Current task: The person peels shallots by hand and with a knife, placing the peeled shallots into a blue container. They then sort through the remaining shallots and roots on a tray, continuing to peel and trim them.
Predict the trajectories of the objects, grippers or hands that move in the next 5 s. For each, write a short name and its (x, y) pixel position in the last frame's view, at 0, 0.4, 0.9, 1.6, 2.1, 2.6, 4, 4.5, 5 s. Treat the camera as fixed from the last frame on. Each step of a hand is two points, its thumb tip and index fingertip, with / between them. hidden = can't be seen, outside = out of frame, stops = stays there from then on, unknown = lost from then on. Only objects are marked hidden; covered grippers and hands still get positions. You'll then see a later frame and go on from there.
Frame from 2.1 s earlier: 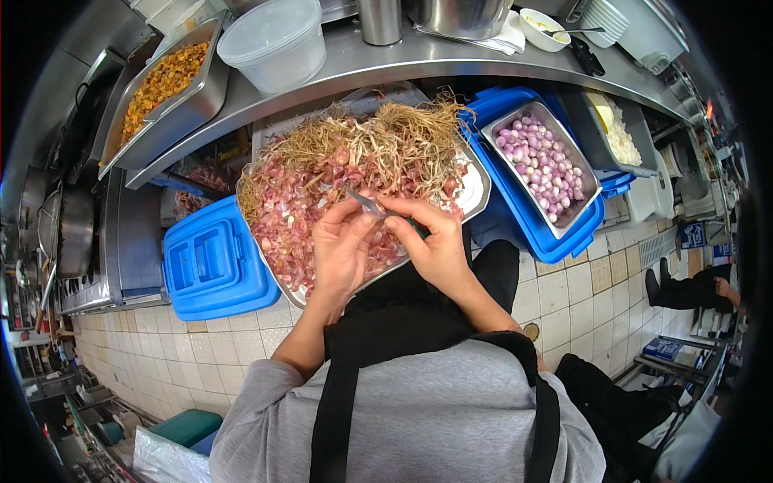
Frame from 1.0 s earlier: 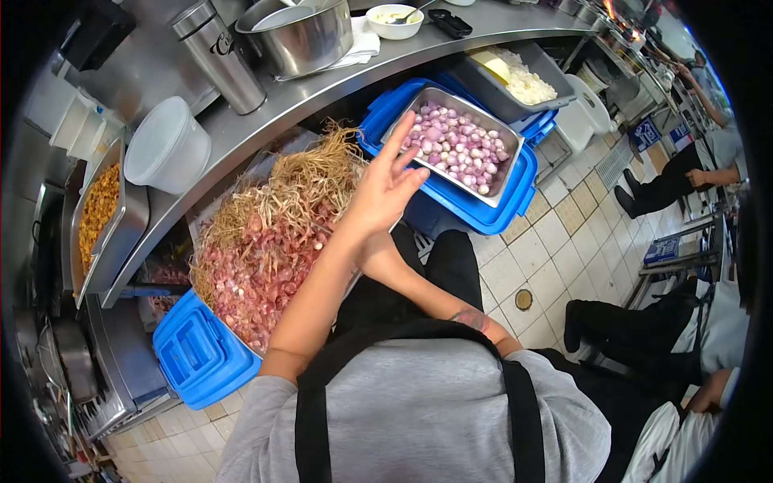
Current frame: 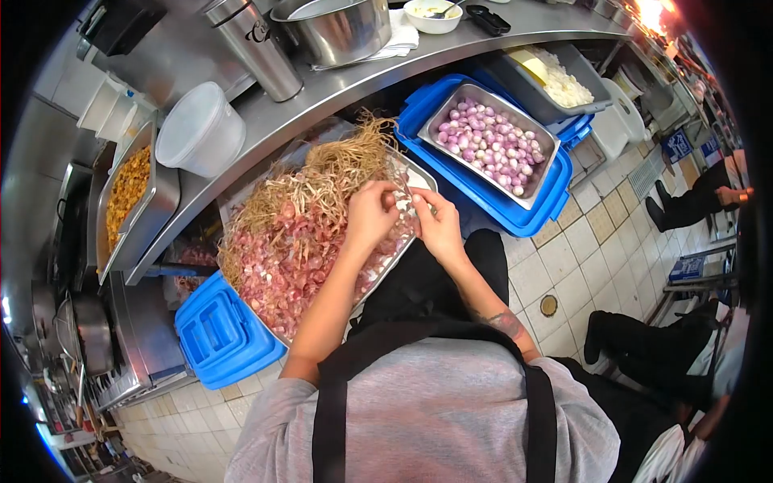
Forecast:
small paring knife: (408, 197) (350, 231) (349, 237) (366, 224) (348, 229) (329, 245) (329, 247) (347, 221) (332, 247)
small purple shallot: (390, 199) (335, 232) (333, 239) (348, 239) (319, 238) (319, 240) (321, 242) (327, 243) (318, 241)
left hand: (391, 206)/(391, 191) (335, 237)/(331, 220) (333, 240)/(334, 234) (344, 245)/(342, 227) (324, 247)/(316, 223) (322, 249)/(315, 231) (325, 250)/(313, 232) (330, 250)/(319, 225) (323, 249)/(313, 229)
right hand: (415, 199)/(408, 194) (355, 238)/(346, 227) (352, 242)/(345, 231) (359, 217)/(361, 221) (346, 238)/(337, 220) (335, 251)/(325, 229) (340, 252)/(327, 232) (353, 221)/(342, 217) (339, 253)/(327, 234)

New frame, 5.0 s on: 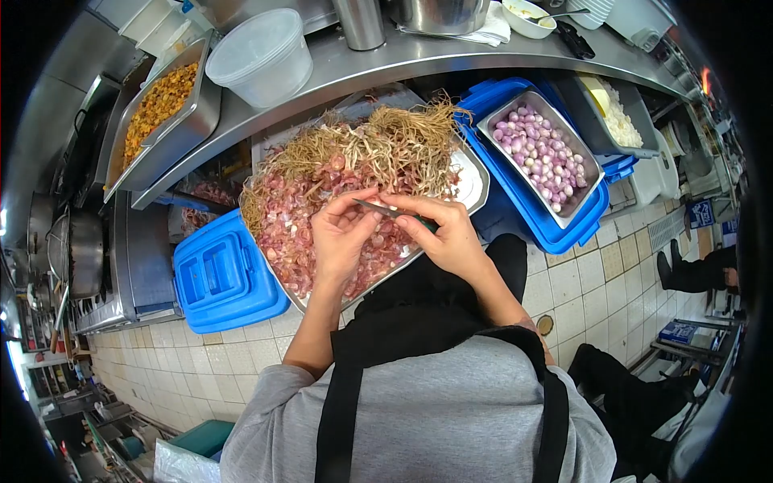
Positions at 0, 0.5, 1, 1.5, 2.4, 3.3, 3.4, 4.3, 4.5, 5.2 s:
small paring knife: (394, 214) (415, 189) (386, 215) (403, 202) (398, 207) (402, 203) (412, 192) (402, 202) (389, 216) (403, 206)
right hand: (400, 222)/(391, 198) (421, 188)/(410, 176) (398, 226)/(387, 202) (408, 203)/(394, 194) (404, 213)/(392, 197) (407, 205)/(395, 194) (418, 192)/(406, 179) (408, 210)/(400, 191) (395, 226)/(388, 200) (402, 217)/(393, 195)

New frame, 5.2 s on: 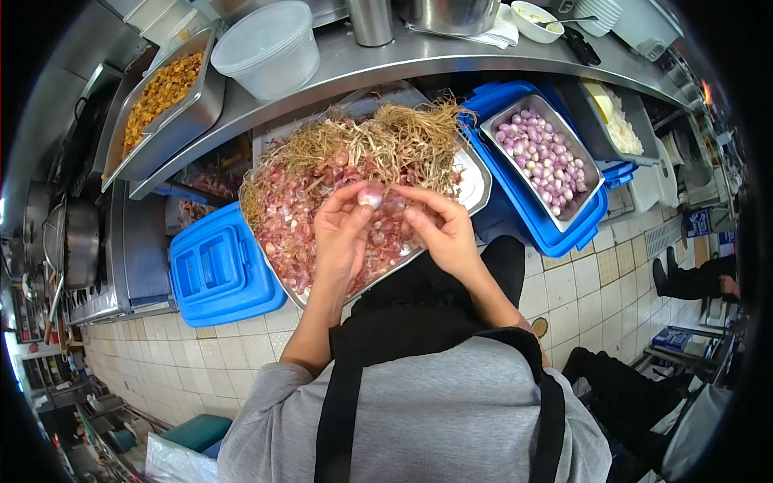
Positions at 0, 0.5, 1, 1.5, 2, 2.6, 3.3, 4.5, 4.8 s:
small paring knife: (408, 204) (389, 209) (412, 193) (396, 205) (391, 209) (408, 204) (419, 190) (394, 214) (390, 214)
left hand: (368, 209)/(363, 181) (376, 213)/(366, 188) (378, 209)/(372, 184) (381, 217)/(376, 192) (381, 215)/(378, 192) (379, 218)/(373, 191) (383, 220)/(374, 188) (368, 209)/(372, 184) (368, 208)/(372, 190)
right hand: (407, 214)/(398, 192) (402, 218)/(394, 197) (412, 202)/(407, 183) (403, 213)/(395, 193) (402, 218)/(394, 195) (410, 217)/(404, 191) (420, 197)/(413, 182) (404, 224)/(397, 195) (399, 225)/(391, 199)

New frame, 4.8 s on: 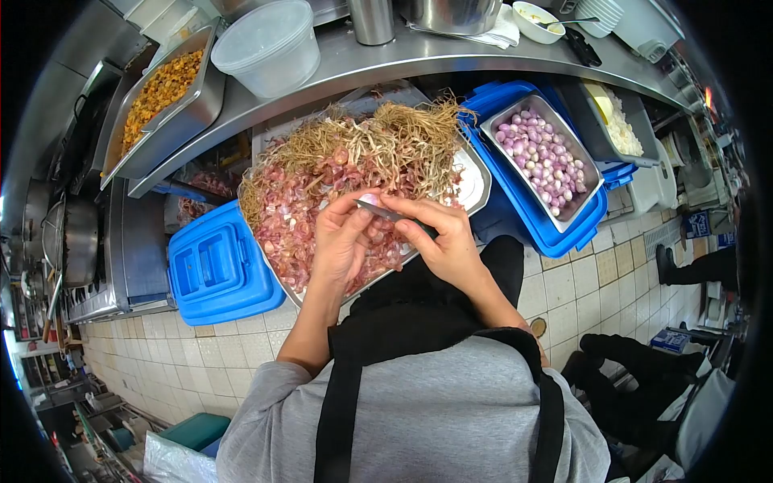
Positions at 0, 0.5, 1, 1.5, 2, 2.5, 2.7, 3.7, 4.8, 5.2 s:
small paring knife: (390, 214) (400, 215) (401, 219) (416, 194) (410, 201) (387, 207) (391, 209) hidden (442, 185) (426, 183)
small purple shallot: (370, 202) (374, 210) (376, 213) (386, 214) (371, 202) (372, 202) (374, 206) (480, 182) hidden hidden
bunch of unpeeled shallots with dry stalks: (355, 151) (355, 151) (355, 151) (355, 151) (355, 151) (355, 151) (355, 151) (355, 151) (351, 147) (380, 163)
left hand: (367, 207)/(372, 189) (369, 210)/(375, 199) (372, 215)/(375, 205) (384, 228)/(383, 192) (369, 215)/(360, 179) (373, 215)/(360, 188) (375, 218)/(365, 194) (480, 192)/(474, 167) (334, 126)/(337, 124) (388, 141)/(376, 130)
right hand: (399, 225)/(391, 198) (409, 221)/(392, 206) (406, 221)/(390, 205) (421, 194)/(410, 180) (414, 206)/(406, 188) (402, 221)/(390, 196) (404, 220)/(390, 200) (430, 206)/(431, 196) (444, 190)/(443, 180) (432, 186)/(428, 171)

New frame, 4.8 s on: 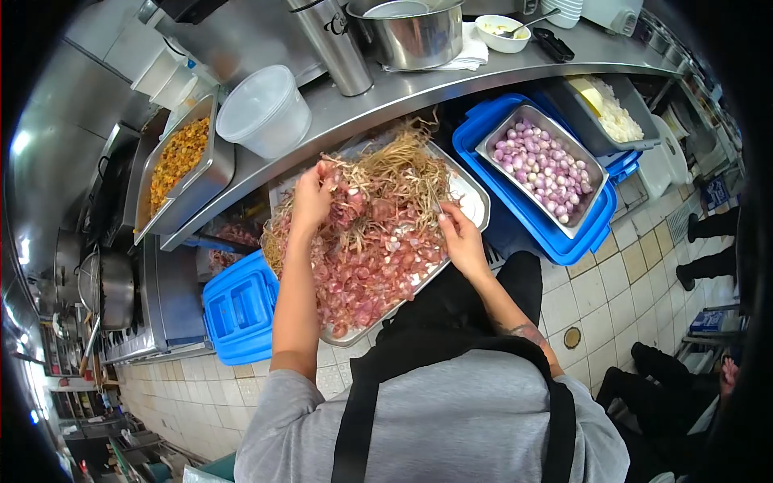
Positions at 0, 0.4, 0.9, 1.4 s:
small paring knife: (440, 215) (419, 216) (412, 198) (425, 207)
bunch of unpeeled shallots with dry stalks: (350, 193) (381, 203) stops
left hand: (333, 176)/(335, 174) (385, 182)/(374, 173) (346, 199)/(335, 188) (402, 230)/(389, 221)
right hand: (441, 219)/(440, 209) (424, 218)/(420, 205) (412, 196)/(409, 206) (427, 207)/(420, 204)

